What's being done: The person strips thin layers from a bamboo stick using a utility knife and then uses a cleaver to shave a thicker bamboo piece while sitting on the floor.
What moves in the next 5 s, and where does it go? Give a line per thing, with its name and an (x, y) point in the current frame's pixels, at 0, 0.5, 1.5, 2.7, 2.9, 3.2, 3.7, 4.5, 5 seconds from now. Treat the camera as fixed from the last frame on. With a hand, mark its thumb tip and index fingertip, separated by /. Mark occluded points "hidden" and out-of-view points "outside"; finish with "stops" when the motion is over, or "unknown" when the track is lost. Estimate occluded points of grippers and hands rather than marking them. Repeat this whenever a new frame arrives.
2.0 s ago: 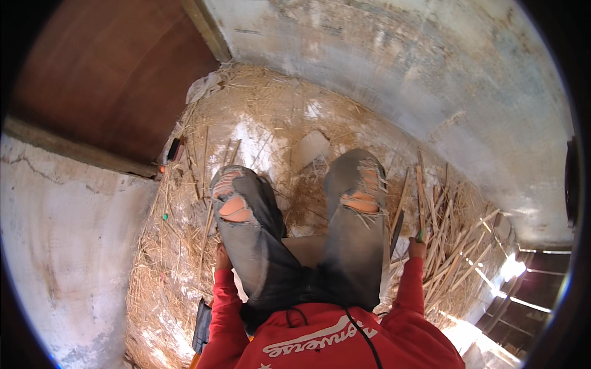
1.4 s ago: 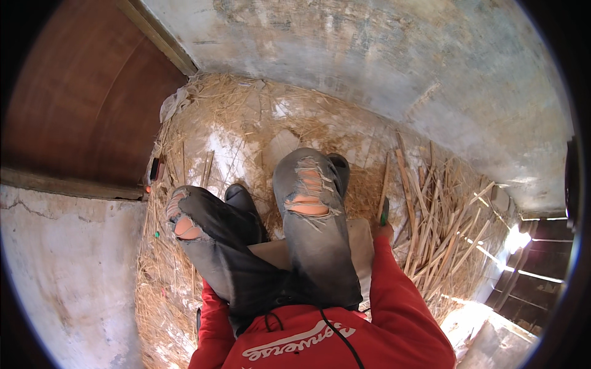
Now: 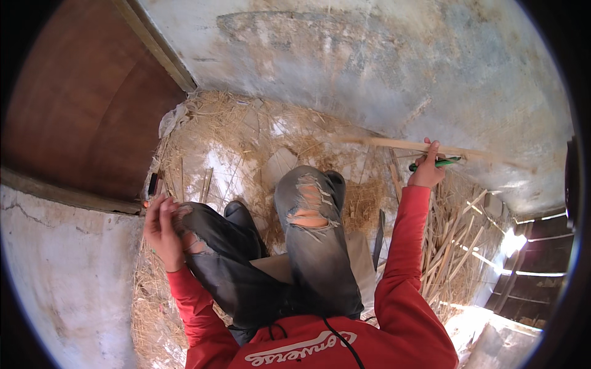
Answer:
green utility knife: (438, 163) (337, 124) (232, 119) (355, 205) (339, 200) stops
thick bamboo strip: (434, 149) (303, 104) (214, 129) (213, 140) (220, 138) (222, 137) (218, 130) (214, 136) (213, 129)
long cleaver with wooden handle: (378, 244) (378, 244) (378, 244) (378, 244) (381, 229) (378, 232) (410, 225) (343, 177) (359, 176)
left hand: (167, 206)/(167, 196) (210, 135)/(206, 115) (198, 132)/(195, 122) (177, 130)/(177, 126) (186, 123)/(187, 120) (197, 120)/(197, 116) (179, 110)/(172, 101) (169, 114)/(163, 107) (175, 115)/(169, 109)
right hand: (435, 143)/(431, 145) (360, 99)/(346, 106) (232, 134)/(239, 115) (364, 209)/(372, 207) (372, 234)/(385, 239) (369, 244)/(378, 243) (409, 232)/(411, 226) (387, 192)/(390, 184) (335, 170)/(341, 163)

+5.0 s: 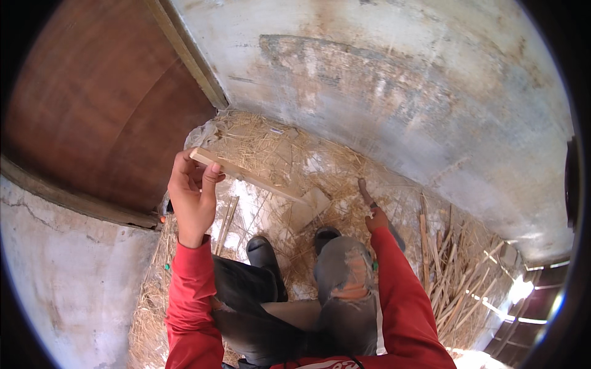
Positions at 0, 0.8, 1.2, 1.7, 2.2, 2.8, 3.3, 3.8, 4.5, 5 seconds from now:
thick bamboo strip: (253, 179) (239, 182) (233, 191) (238, 197) (243, 194) (259, 192) (262, 181) (263, 179) (260, 187) (212, 132)
long cleaver with wooden handle: (386, 224) (354, 193) (401, 157) (348, 165) (348, 165) (401, 202) (342, 239) (322, 243) (307, 236) (380, 205)
left hand: (212, 165)/(204, 154) (220, 180)/(206, 167) (210, 172)/(196, 157) (217, 174)/(205, 158) (222, 168)/(211, 157) (243, 157)/(233, 147) (242, 146)/(231, 138) (245, 144)/(237, 133) (216, 118)/(238, 137) (213, 116)/(231, 123)
right hand: (362, 215)/(368, 207) (358, 201)/(362, 191) (428, 163)/(433, 157) (388, 229)/(388, 207) (361, 238)/(349, 244) (379, 271)/(364, 280) (353, 265)/(346, 279) (334, 261)/(331, 275) (319, 267)/(318, 281) (346, 257)/(335, 267)

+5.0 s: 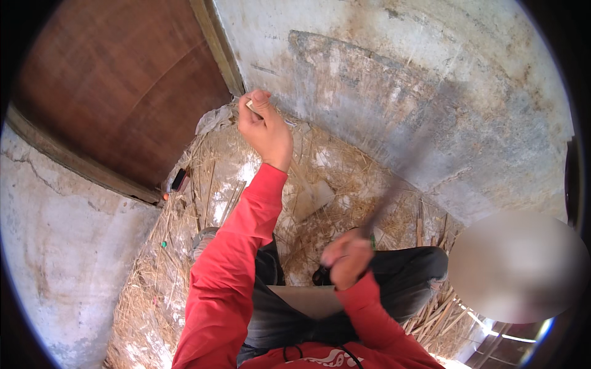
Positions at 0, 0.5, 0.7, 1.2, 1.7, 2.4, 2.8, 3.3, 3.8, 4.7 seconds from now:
thick bamboo strip: (251, 105) (273, 109) (275, 111) (264, 120) (273, 115) (263, 108) (260, 108) (249, 112) (278, 161) (269, 163)
long cleaver with wooden handle: (392, 189) (445, 168) (324, 216) (321, 202) (322, 229) (322, 223) (321, 193) (317, 216) (320, 225) (323, 218)
left hand: (257, 90)/(268, 101) (282, 95)/(288, 108) (285, 103)/(289, 113) (275, 103)/(279, 114) (281, 102)/(286, 113) (268, 95)/(276, 108) (270, 96)/(275, 108) (258, 100)/(267, 109) (240, 92)/(249, 104) (225, 97)/(240, 110)
right hand: (356, 237)/(344, 247) (371, 235)/(355, 247) (328, 248)/(327, 262) (330, 236)/(328, 251) (321, 244)/(323, 247) (318, 240)/(318, 243) (329, 217)/(325, 231) (321, 236)/(319, 249) (320, 245)/(321, 253) (320, 244)/(323, 250)

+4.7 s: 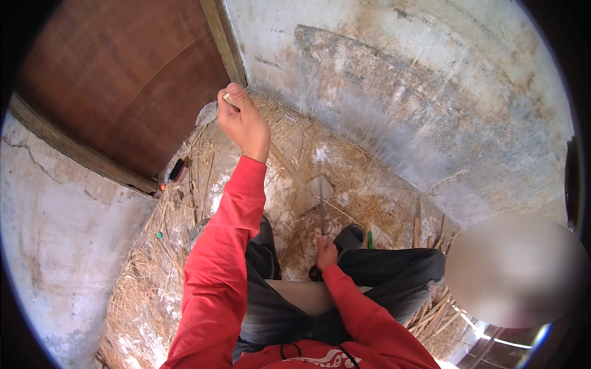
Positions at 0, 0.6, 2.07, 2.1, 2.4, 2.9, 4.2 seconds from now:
thick bamboo strip: (274, 153) (253, 146) (278, 155) (278, 154) (280, 155) (286, 163) (231, 107)
long cleaver with wooden handle: (322, 214) (317, 222) (317, 217) (317, 217) (317, 217) (319, 197) (307, 216)
left hand: (234, 84)/(248, 98) (182, 79)/(206, 92) (235, 86)/(254, 93) (233, 85)/(253, 92) (237, 87)/(256, 95) (242, 93)/(258, 102) (236, 102)/(250, 106)
right hand: (319, 239)/(321, 245) (315, 247)/(318, 253) (316, 240)/(314, 251) (317, 240)/(314, 252) (316, 241)/(315, 249) (320, 225)/(319, 234) (314, 236)/(312, 249)

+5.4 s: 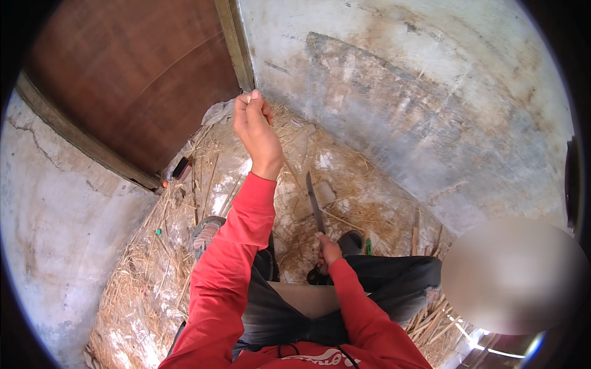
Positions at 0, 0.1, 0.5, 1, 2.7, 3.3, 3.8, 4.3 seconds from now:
long cleaver with wooden handle: (317, 210) (313, 215) (311, 222) (312, 218) (372, 187) (363, 170) (327, 190) (317, 216)
left hand: (253, 93)/(260, 104) (254, 93)/(261, 104) (278, 91)/(284, 113) (258, 92)/(270, 125) (240, 96)/(254, 121) stops
right hand: (320, 233)/(322, 248) (317, 237)/(318, 252) (315, 242)/(318, 251) (315, 240)/(318, 249) (326, 230)/(322, 239) (334, 217)/(326, 230) (327, 224)/(323, 237) (322, 233)/(318, 247)

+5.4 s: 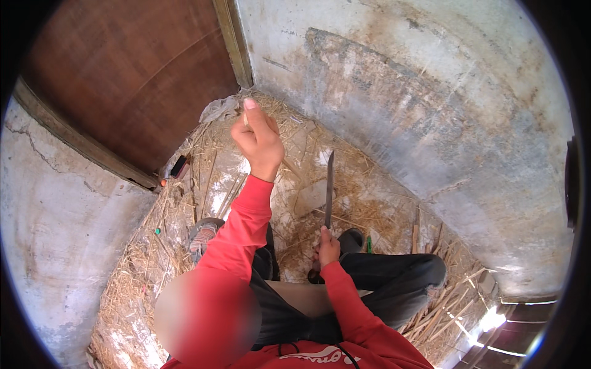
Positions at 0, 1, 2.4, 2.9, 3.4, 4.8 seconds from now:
thick bamboo strip: (286, 164) (288, 161) (263, 160) (282, 173) (289, 163) (292, 155)
long cleaver with wooden handle: (329, 198) (319, 221) (315, 220) (317, 218) (317, 215) (345, 194)
left hand: (246, 101)/(262, 130) (246, 95)/(263, 123) (194, 98)/(223, 121) (238, 100)/(253, 116) (269, 97)/(273, 103) (271, 87)/(283, 103)
right hand: (326, 227)/(322, 242) (317, 242)/(319, 248) (312, 244)/(315, 251) (316, 244)/(316, 248) (318, 237)/(316, 249) (345, 231)/(335, 242)

